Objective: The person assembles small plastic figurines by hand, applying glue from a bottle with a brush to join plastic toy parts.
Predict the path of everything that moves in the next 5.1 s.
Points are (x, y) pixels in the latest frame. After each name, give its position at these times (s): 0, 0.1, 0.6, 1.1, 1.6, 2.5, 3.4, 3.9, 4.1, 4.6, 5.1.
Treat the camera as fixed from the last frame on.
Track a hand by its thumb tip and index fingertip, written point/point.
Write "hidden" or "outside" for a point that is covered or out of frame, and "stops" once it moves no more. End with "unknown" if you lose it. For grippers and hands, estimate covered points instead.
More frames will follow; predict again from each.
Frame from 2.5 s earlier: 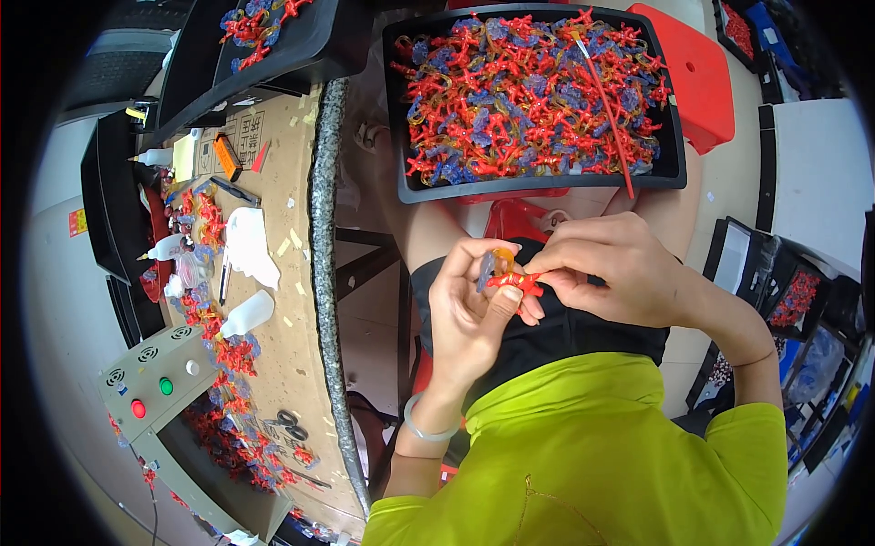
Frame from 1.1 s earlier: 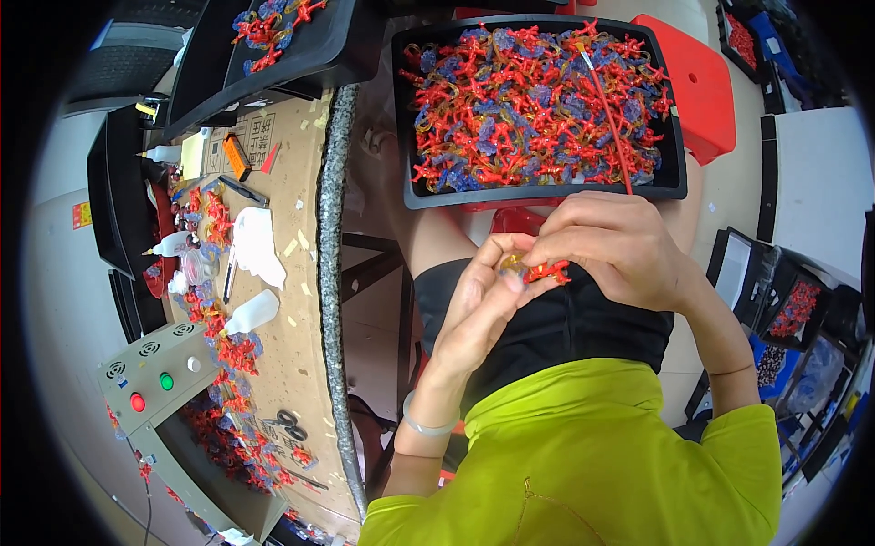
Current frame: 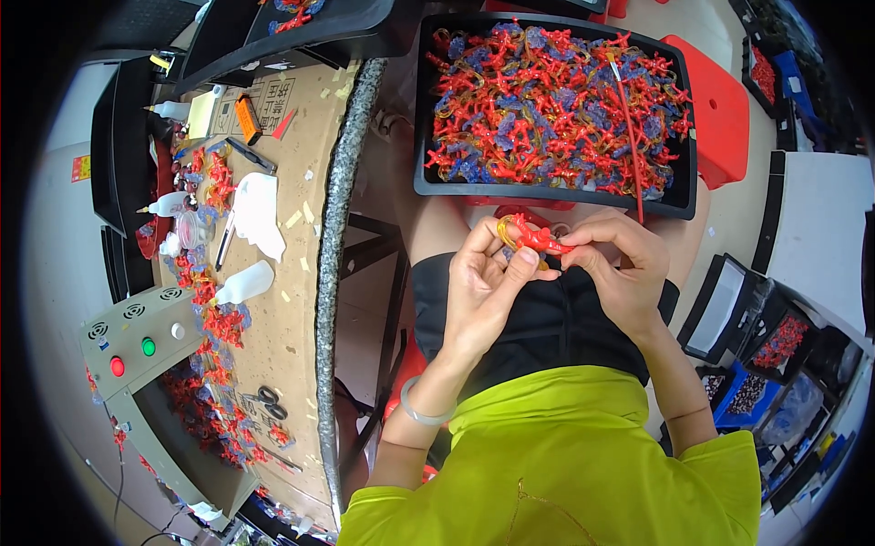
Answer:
red, amber and blue plastic figurine: (530, 238) (529, 238) (524, 251) (532, 257) (530, 273) (534, 243) (513, 238) (503, 231) stops
long red-handled brush: (630, 134) (630, 134) (630, 134) (630, 134) (630, 134) (630, 134) (630, 134) (630, 141) (658, 169) (657, 271) (669, 332)
left hand: (539, 250)/(533, 233) (536, 251)/(531, 234) (530, 264)/(518, 242) (535, 270)/(532, 248) (542, 286)/(535, 261) (551, 275)/(538, 236) (522, 255)/(530, 234) (505, 247)/(519, 228) (505, 244)/(516, 227) (515, 242)/(516, 219) (513, 249)/(500, 216)
right hand: (564, 250)/(571, 237) (563, 253)/(571, 241) (546, 279)/(563, 240) (555, 275)/(570, 259) (556, 284)/(565, 275) (564, 247)/(573, 235) (618, 167)/(613, 154) (634, 103)/(642, 84) (670, 110)/(666, 87) (637, 269)/(603, 232) (578, 279)/(582, 269)

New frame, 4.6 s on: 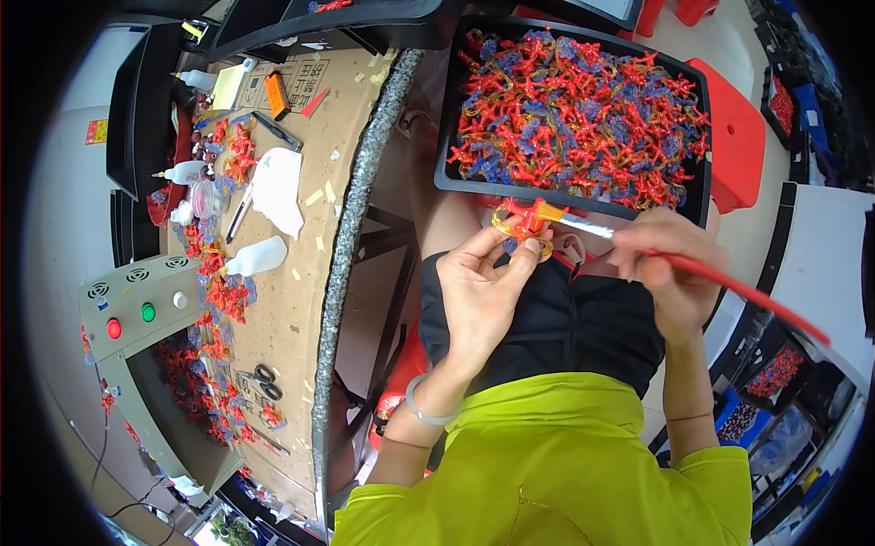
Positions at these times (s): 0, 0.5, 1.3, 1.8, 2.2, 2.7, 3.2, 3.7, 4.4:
red, amber and blue plastic figurine: (522, 225) (525, 229) (523, 230) (529, 232) (528, 232) (529, 235) (545, 250) (555, 283) (555, 226)
long red-handled brush: (684, 263) (691, 321) (706, 311) (706, 308) (709, 272) (644, 105) (608, 122) stops
left hand: (533, 241)/(536, 220) (531, 248)/(522, 214) (527, 248)/(519, 220) (529, 251)/(517, 225) (528, 252)/(522, 220) (530, 248)/(549, 231) (538, 248)/(567, 243) (538, 265)/(582, 281) (534, 247)/(539, 217)
right hand: (654, 273)/(622, 237) (595, 280)/(601, 271) (582, 279)/(592, 264) (571, 270)/(582, 253) (585, 268)/(593, 253) (634, 175)/(643, 189) (617, 184)/(602, 162) (574, 278)/(557, 261) (580, 246)/(566, 219)

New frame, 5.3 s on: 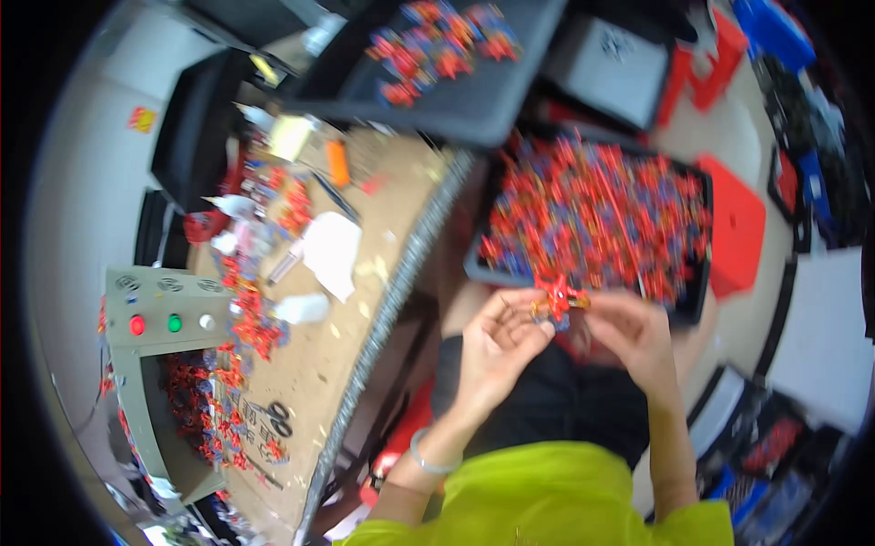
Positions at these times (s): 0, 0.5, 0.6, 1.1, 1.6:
long red-handled brush: (618, 225) (618, 225) (625, 213) (673, 212) (756, 324)
left hand: (549, 325)/(538, 288) (535, 183)/(518, 154) (569, 230)/(566, 209) (601, 246)/(593, 228) (608, 301)/(600, 286)
right hand: (597, 327)/(590, 305) (646, 259)/(656, 255) (637, 255)/(651, 255) (667, 264)/(674, 267) (707, 309)/(703, 295)

